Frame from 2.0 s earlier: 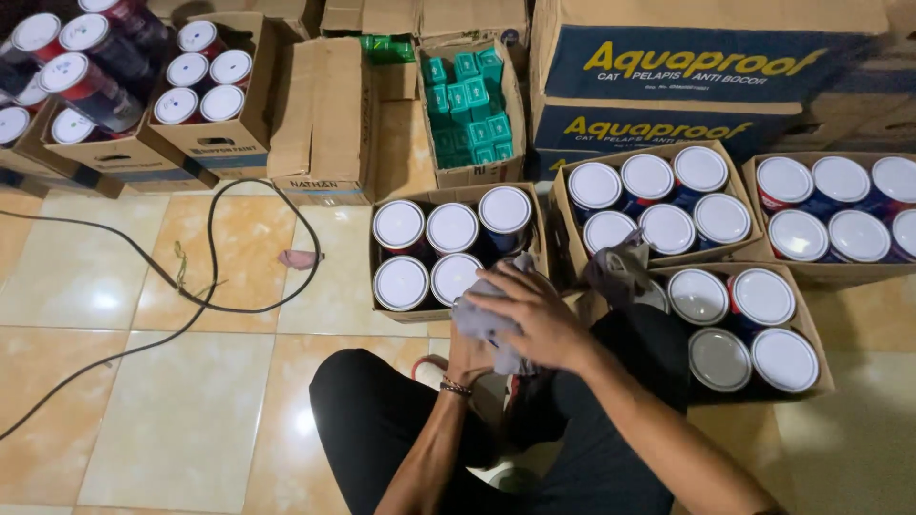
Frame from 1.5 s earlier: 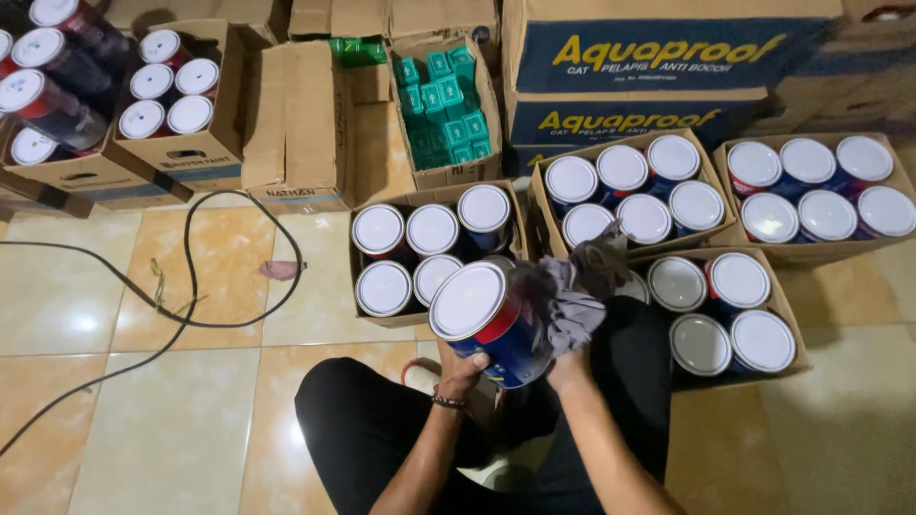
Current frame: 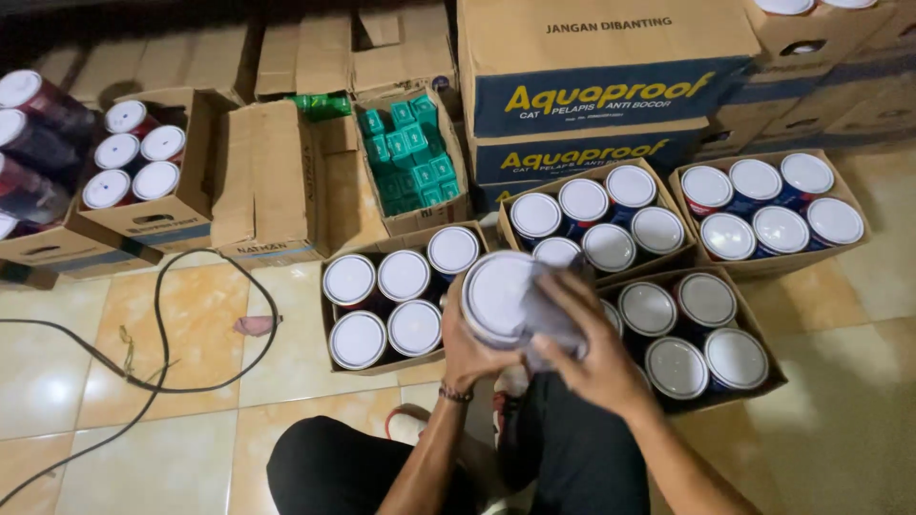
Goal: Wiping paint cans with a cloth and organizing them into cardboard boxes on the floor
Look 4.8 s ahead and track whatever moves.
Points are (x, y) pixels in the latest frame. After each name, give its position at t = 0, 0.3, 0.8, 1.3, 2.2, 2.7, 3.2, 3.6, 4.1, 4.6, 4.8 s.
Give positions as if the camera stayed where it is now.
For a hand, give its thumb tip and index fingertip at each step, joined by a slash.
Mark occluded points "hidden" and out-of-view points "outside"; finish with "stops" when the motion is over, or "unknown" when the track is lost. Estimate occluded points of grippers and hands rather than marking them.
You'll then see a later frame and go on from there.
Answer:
light grey wiping cloth: (554, 315) (640, 209) (645, 181) (494, 273) (461, 283) (439, 284) (479, 307) (469, 307) (467, 368) (439, 310) (435, 326)
blue and red paint can with white lid: (504, 303) (603, 197) (607, 175) (573, 190) stops
blue and red paint can with white lid: (415, 329) (415, 329) (415, 329) (415, 329) (439, 311) (448, 332) (436, 341) (403, 320) (421, 327) (425, 342) (425, 356)
left hand: (535, 356)/(476, 273) (595, 224)/(565, 186) (598, 190)/(573, 178) (412, 315)/(411, 304) (444, 345)/(406, 292) (466, 357)/(439, 302) (435, 367)/(417, 305) (389, 359)/(381, 311) (429, 359)/(384, 312) (469, 372)/(419, 301) (470, 381)/(425, 311)
right hand: (538, 342)/(526, 303) (598, 192)/(627, 208) (614, 173)/(629, 187) (482, 276)/(493, 272) (441, 322)/(463, 270) (429, 323)/(418, 284) (474, 284)/(454, 278) (470, 341)/(462, 323) (481, 350)/(468, 336) (441, 331)/(422, 310) (439, 348)/(416, 319)

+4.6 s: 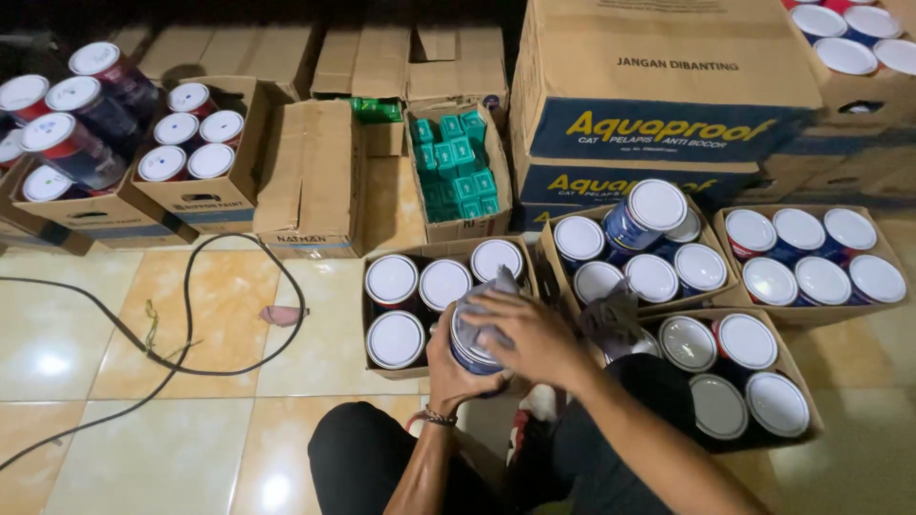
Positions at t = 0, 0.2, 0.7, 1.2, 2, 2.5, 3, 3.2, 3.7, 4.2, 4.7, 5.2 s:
light grey wiping cloth: (484, 312) (481, 326) (498, 302) (526, 327) (606, 201) (592, 208) (434, 273) (431, 269) (486, 278) (510, 333) (495, 408) (636, 295)
blue and red paint can with white lid: (478, 340) (478, 355) (498, 352) (502, 337) (577, 224) (573, 213) (580, 207) stops
blue and red paint can with white lid: (445, 286) (445, 286) (445, 286) (445, 286) (445, 286) (445, 286) (445, 286) (425, 276) (472, 295) (506, 324) (467, 321) (472, 337)
left hand: (508, 377)/(463, 301) (510, 386)/(468, 312) (514, 387)/(478, 306) (531, 388)/(486, 302) (505, 316)/(479, 288) (468, 303)/(448, 289) (415, 293)/(405, 280) (420, 302)/(408, 280) (498, 345)/(445, 268) (517, 387)/(487, 329) (483, 371)/(448, 328) (489, 386)/(459, 345)
right hand: (484, 333)/(467, 310) (484, 349)/(462, 318) (500, 329)/(486, 297) (506, 367)/(520, 305) (559, 244)/(594, 189) (573, 228)/(593, 194) (439, 312)/(423, 256) (442, 313)/(420, 258) (466, 340)/(468, 252) (513, 351)/(492, 328) (526, 370)/(517, 361) (613, 299)/(639, 296)

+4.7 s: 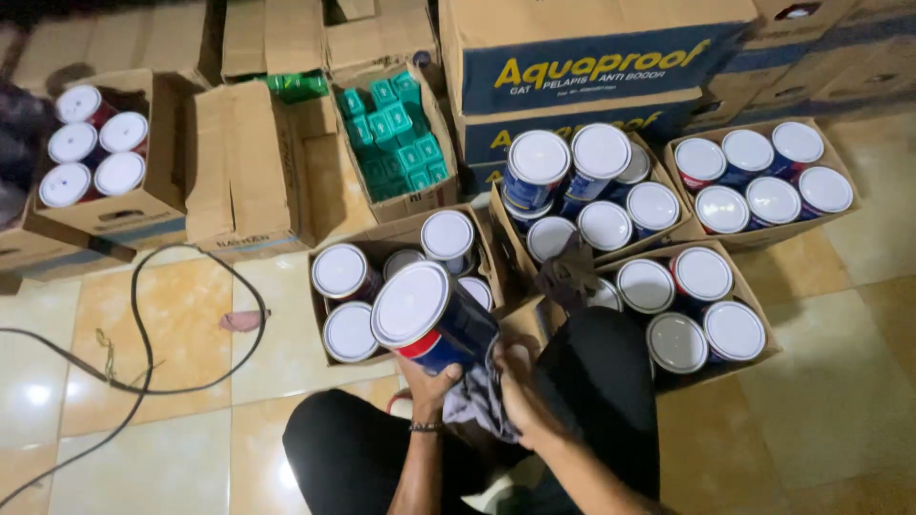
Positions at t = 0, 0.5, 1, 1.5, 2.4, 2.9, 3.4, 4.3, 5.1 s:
light grey wiping cloth: (479, 401) (604, 268) (667, 313) (657, 238) (622, 230) (657, 207) (414, 286) (452, 301) (403, 325)
dark grey rag: (568, 276) (568, 276) (651, 337) hidden hidden (655, 343) stops
blue and red paint can with white lid: (434, 320) (441, 338) (490, 309) (613, 277) (581, 230) (576, 239) stops
left hand: (459, 368)/(420, 328) (465, 384)/(431, 345) (519, 368)/(485, 317) (624, 345)/(582, 252) (590, 233)/(551, 221) (453, 285)/(454, 276) (406, 302)/(424, 291) (392, 303)/(409, 302) (345, 326)/(334, 316)
right hand: (505, 358)/(497, 348) (581, 275)/(607, 268) (674, 333)/(681, 301) (669, 241)/(651, 232) (610, 210)/(612, 210) (685, 196)/(683, 192) (418, 318)/(414, 276) (455, 298)/(444, 274) (396, 322)/(396, 300)

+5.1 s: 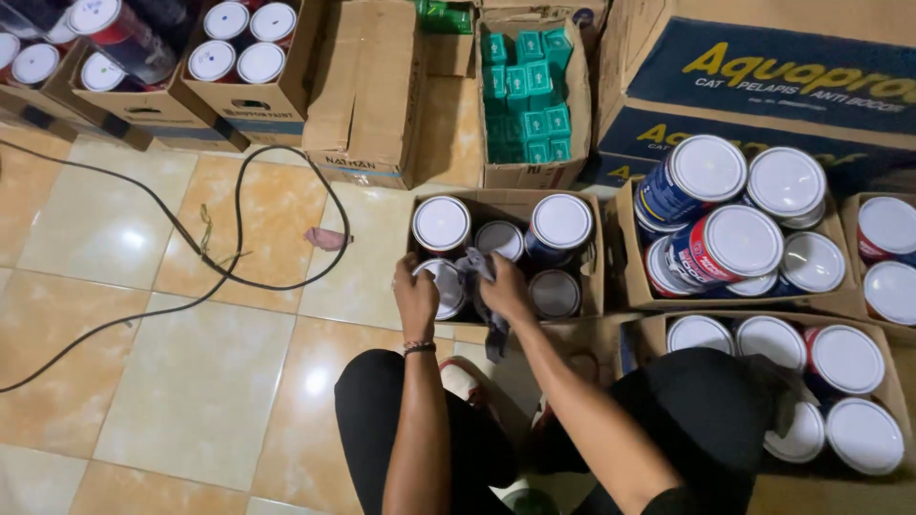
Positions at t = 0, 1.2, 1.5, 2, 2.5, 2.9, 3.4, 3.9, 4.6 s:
light grey wiping cloth: (484, 286) (531, 272) (574, 275) (541, 310) (580, 262) (620, 282) (656, 346) (556, 397) (763, 374)
blue and red paint can with white lid: (441, 289) (520, 286) (554, 304) (579, 310) (577, 305) (592, 305) (577, 309) (538, 284) (682, 299)
left hand: (428, 273)/(417, 259) (516, 320)/(502, 264) (580, 344)/(544, 248) (589, 379)/(552, 290) (598, 343)/(562, 247) (604, 349)/(570, 260) (551, 356)/(544, 268) (544, 345)/(520, 261) (673, 371)/(645, 256)
right hand: (478, 282)/(482, 259) (500, 301)/(517, 250) (535, 328)/(547, 256) (549, 337)/(517, 303) (576, 287)/(544, 261) (608, 289)/(580, 254) (612, 291)/(600, 263) (579, 367)/(580, 337) (801, 379)/(789, 342)

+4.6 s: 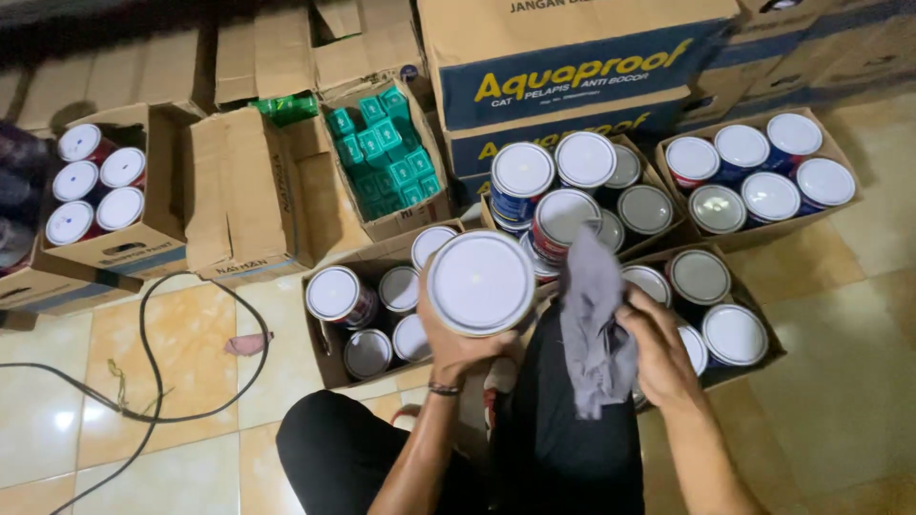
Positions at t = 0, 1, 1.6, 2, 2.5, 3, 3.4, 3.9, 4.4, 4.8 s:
light grey wiping cloth: (594, 322) hidden (596, 234) (459, 236) (427, 230) (406, 267) (431, 276) (367, 304) (476, 333) (410, 424)
blue and red paint can with white lid: (481, 288) (685, 176) (654, 180) stops
blue and red paint can with white lid: (435, 250) (435, 250) (435, 250) (435, 250) (427, 254) (412, 284) (426, 303) (421, 298) (412, 319) (378, 319)
left hand: (516, 346)/(462, 261) (674, 211)/(644, 186) (563, 271)/(577, 240) (401, 298)/(404, 281) (414, 293)/(406, 272) (440, 315)/(393, 258) (452, 339)/(393, 269) (447, 343)/(396, 286) (400, 356)/(376, 301) (350, 345)/(361, 305)
right hand: (617, 316)/(604, 289) (720, 180)/(721, 188) (569, 267)/(592, 236) (457, 230)/(449, 205) (425, 275)/(428, 223) (402, 313)/(398, 256) (403, 262)/(386, 252) (388, 304)/(352, 277) (425, 287)/(412, 291) (431, 371)/(417, 374)

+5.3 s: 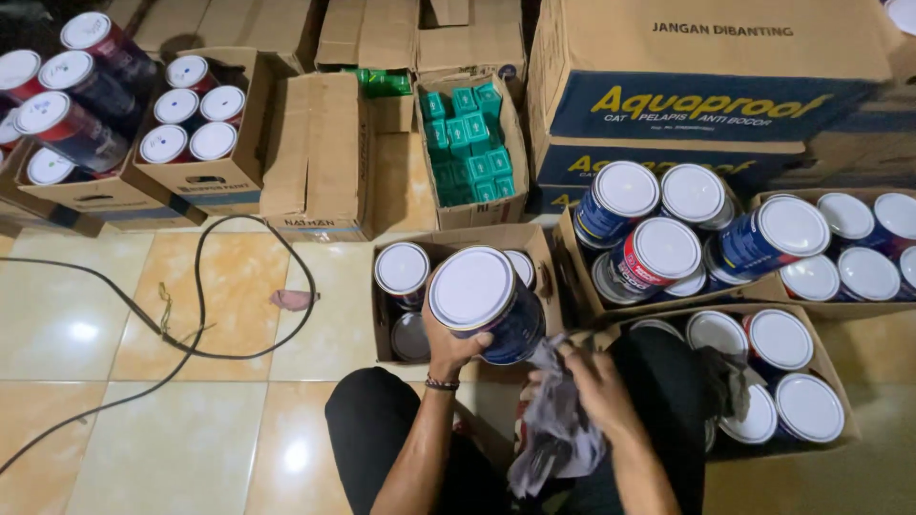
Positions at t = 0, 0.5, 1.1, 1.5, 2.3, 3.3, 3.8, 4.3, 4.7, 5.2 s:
light grey wiping cloth: (555, 422) (530, 299) (558, 330) (678, 383) (873, 370) (667, 331) (462, 300) (433, 256) (453, 287) (559, 321)
blue and red paint can with white lid: (485, 303) (523, 323) (504, 323) (614, 334) (842, 349) (784, 340) stops
blue and red paint can with white lid: (404, 273) (404, 273) (404, 273) (404, 273) (404, 273) (404, 273) (404, 273) (406, 276) (425, 290) (502, 294)
left hand: (494, 343)/(457, 273) (540, 367)/(503, 290) (531, 377)/(484, 283) (652, 395)/(596, 285) (831, 355)/(815, 316) (586, 286)/(652, 252) (421, 269)/(452, 241) (405, 294)/(381, 292) (422, 303)/(400, 272) (522, 343)/(472, 261)
right hand: (576, 359)/(555, 370) (510, 286)/(491, 267) (566, 314)/(550, 281) (720, 356)/(688, 303) (889, 360)/(887, 350) (672, 307)/(674, 284) (461, 290)/(465, 288) (403, 265)/(428, 262) (432, 274)/(452, 285) (536, 254)/(553, 251)

